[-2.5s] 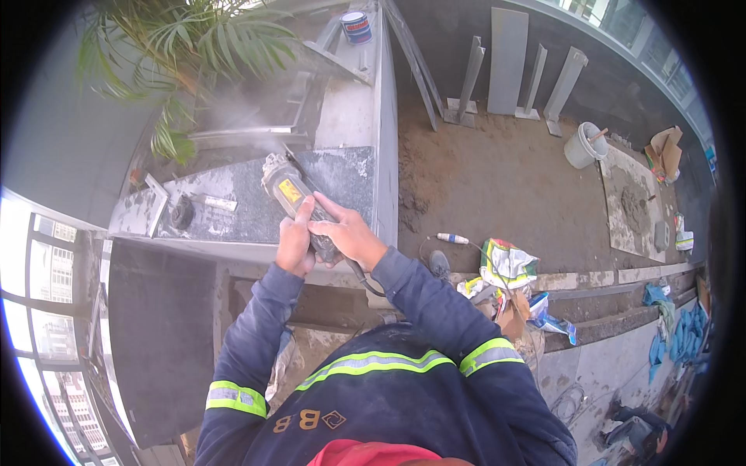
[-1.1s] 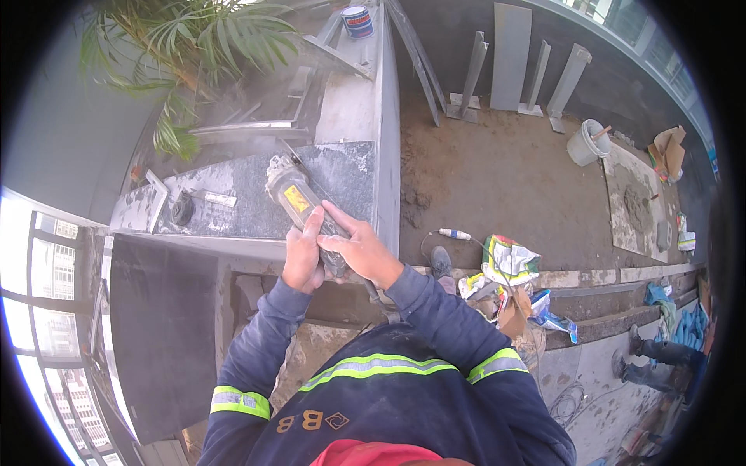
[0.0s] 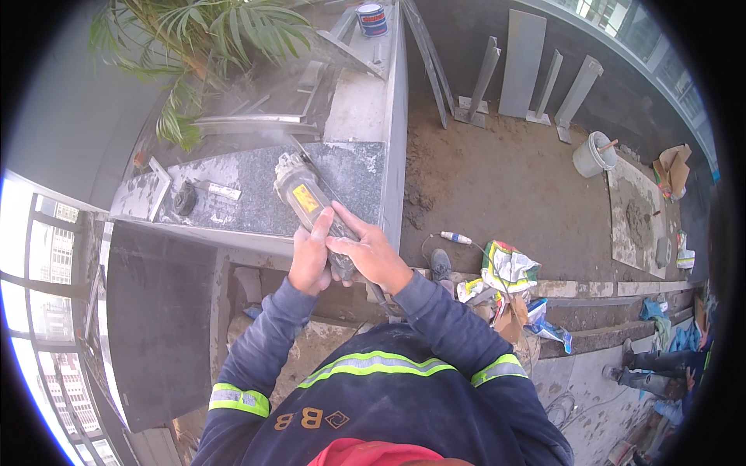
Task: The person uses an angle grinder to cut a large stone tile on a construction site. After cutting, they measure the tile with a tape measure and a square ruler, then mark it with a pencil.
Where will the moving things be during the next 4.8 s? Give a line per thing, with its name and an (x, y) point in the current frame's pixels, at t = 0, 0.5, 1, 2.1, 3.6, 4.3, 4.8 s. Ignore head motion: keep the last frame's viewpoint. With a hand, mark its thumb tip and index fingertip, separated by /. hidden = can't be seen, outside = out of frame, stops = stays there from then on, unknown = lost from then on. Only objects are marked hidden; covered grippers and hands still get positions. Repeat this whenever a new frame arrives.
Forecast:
left hand: (322, 211)/(335, 214) (316, 198)/(328, 201) (329, 216)/(341, 220) (334, 219)/(345, 224) (331, 218)/(342, 221) (333, 220)/(343, 224) (334, 221)/(345, 227)
right hand: (330, 242)/(335, 207) (323, 227)/(329, 195) (338, 249)/(342, 211) stops

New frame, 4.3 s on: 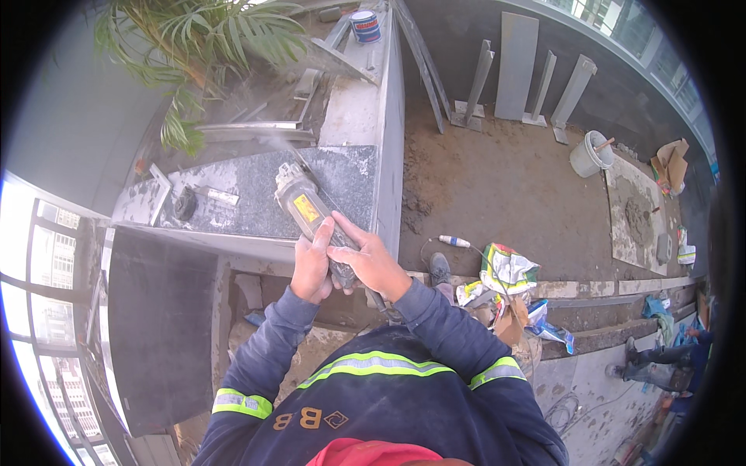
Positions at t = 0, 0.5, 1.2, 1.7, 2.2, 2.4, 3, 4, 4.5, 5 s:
grey angle grinder with yellow label: (312, 218) (313, 219) (310, 212) (321, 229) (316, 221) (313, 219) (322, 231) (315, 219) (325, 234) (320, 226)
left hand: (326, 221)/(336, 226) (327, 223)/(338, 228) (321, 212)/(333, 216) (332, 234)/(343, 237) (330, 226)/(339, 229) (326, 221)/(337, 226) (334, 237)/(346, 239) (326, 221)/(339, 225) (340, 240)/(347, 241) (333, 231)/(343, 234)
right hand: (331, 252)/(333, 218) (332, 252)/(336, 216) (326, 238)/(331, 206) (342, 267)/(344, 229) (335, 256)/(338, 220) (331, 250)/(334, 215) (344, 269)/(345, 232) (333, 248)/(336, 215) (347, 272)/(350, 231) (340, 260)/(343, 223)

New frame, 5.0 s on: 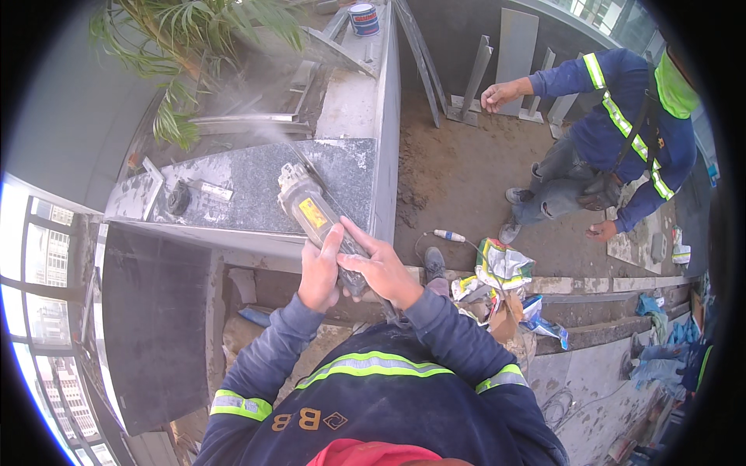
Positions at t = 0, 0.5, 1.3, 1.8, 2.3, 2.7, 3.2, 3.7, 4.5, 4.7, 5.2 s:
grey angle grinder with yellow label: (319, 223) (315, 216) (328, 232) (318, 225) (317, 219) (326, 226) (320, 224) (323, 228) (321, 230) (320, 223) (330, 240)
left hand: (333, 228)/(342, 230) (327, 218)/(339, 223) (325, 228)/(342, 227) (313, 213)/(336, 218) (308, 200)/(325, 201) (321, 223)/(335, 223) (322, 222)/(333, 221) (320, 223)/(335, 224) (319, 224)/(333, 225) (318, 218)/(333, 219) (329, 236)/(345, 235)
right hand: (340, 258)/(343, 219) (334, 249)/(337, 214) (351, 276)/(351, 234) (334, 256)/(336, 213) (332, 247)/(332, 205) (346, 269)/(346, 229) (344, 264)/(345, 225) (345, 269)/(345, 232) (343, 268)/(344, 230) (342, 262)/(342, 227) (356, 283)/(358, 239)

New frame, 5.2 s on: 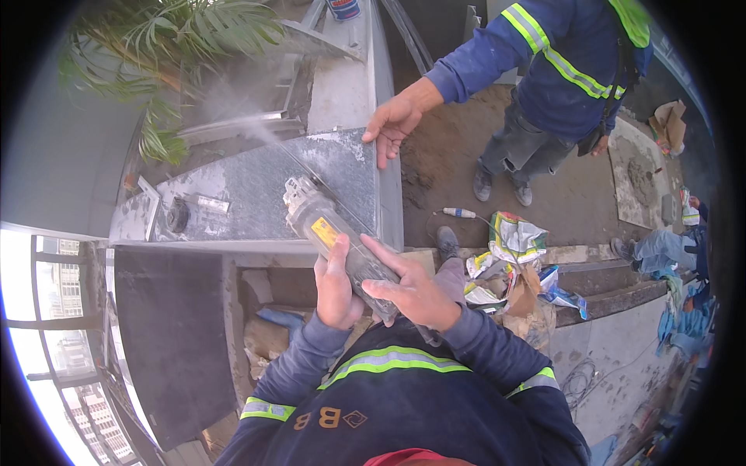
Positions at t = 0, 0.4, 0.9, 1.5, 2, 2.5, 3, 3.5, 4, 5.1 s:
grey angle grinder with yellow label: (335, 241) (329, 232) (335, 238) (334, 235) (338, 237) (340, 240) (338, 238) (350, 249) (333, 230) (340, 238)
left hand: (334, 238)/(350, 233) (327, 226)/(342, 223) (331, 233)/(346, 228) (334, 231)/(348, 226) (336, 232)/(350, 228) (336, 235)/(350, 230) (332, 234)/(347, 229) (350, 247)/(364, 239) (331, 227)/(346, 223) (343, 235)/(350, 226)
right hand: (367, 286)/(365, 237) (357, 272)/(356, 228) (364, 279)/(363, 230) (364, 275)/(362, 231) (365, 280)/(363, 234) (369, 282)/(367, 234) (365, 280)/(362, 234) (382, 297)/(376, 255) (363, 273)/(359, 232) (370, 280)/(365, 236)

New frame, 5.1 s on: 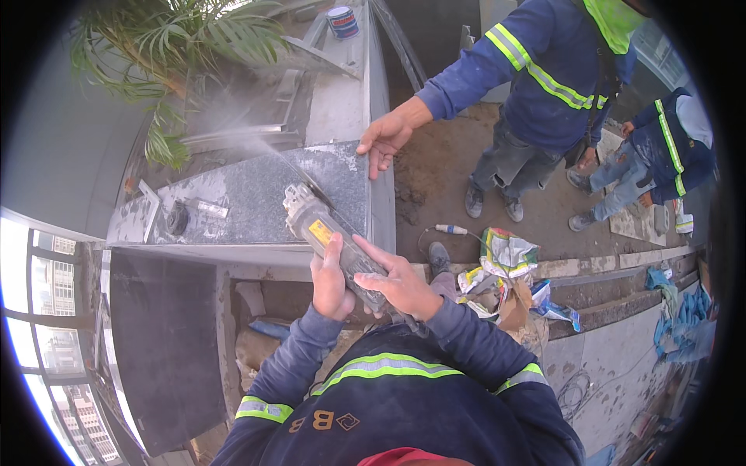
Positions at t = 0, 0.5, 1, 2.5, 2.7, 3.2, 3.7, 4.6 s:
grey angle grinder with yellow label: (331, 241) (342, 253) (345, 231) (344, 253) (345, 256) (337, 250) (346, 258) (347, 261)
left hand: (334, 239)/(341, 232) (347, 251)/(353, 244) (355, 220)/(355, 220) (346, 250)/(353, 241) (342, 253)/(353, 246) (334, 245)/(344, 238) (342, 256)/(353, 248) (347, 260)/(359, 254)
right hand: (358, 279)/(354, 239) (373, 295)/(370, 254) (376, 266)/(369, 228) (373, 297)/(367, 254) (376, 299)/(369, 257) (367, 291)/(361, 251) (375, 299)/(373, 252) (379, 306)/(375, 257)

